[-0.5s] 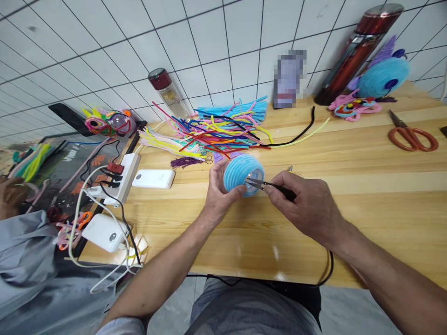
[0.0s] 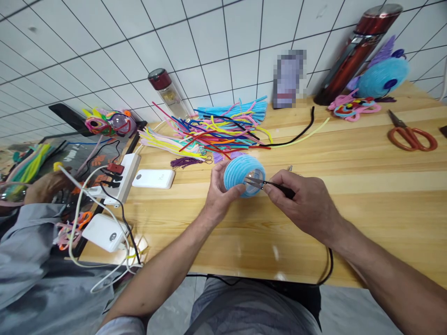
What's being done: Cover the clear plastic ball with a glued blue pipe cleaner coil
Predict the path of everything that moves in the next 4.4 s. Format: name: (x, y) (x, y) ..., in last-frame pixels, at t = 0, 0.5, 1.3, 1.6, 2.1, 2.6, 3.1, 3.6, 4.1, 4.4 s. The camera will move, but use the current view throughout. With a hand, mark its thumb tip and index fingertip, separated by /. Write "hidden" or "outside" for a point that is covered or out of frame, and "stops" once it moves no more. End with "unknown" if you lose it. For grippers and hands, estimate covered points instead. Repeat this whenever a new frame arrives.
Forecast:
small black thread snips: (271, 186) (270, 186) (276, 180) (319, 148) (327, 162) stops
yellow hot glue gun with black cord: hidden hidden (284, 200) (284, 200) (284, 200) (285, 197) (313, 180) (263, 185) (261, 191) (260, 191)
left hand: (244, 184)/(228, 163) (244, 184)/(229, 164) (241, 182)/(228, 164) (236, 179)/(225, 162) (236, 178)/(227, 160) (234, 174)/(228, 160) (235, 174)/(229, 159) (237, 175)/(230, 158) (241, 179)/(230, 159) (242, 179)/(231, 159)
right hand: (267, 186)/(272, 195) (264, 186)/(268, 194) (273, 179)/(277, 189) (314, 146)/(314, 153) (293, 194)/(298, 177) (302, 202)/(304, 181) (327, 192)/(330, 175) (288, 196)/(283, 186) (284, 203)/(277, 195) (281, 203)/(276, 196)

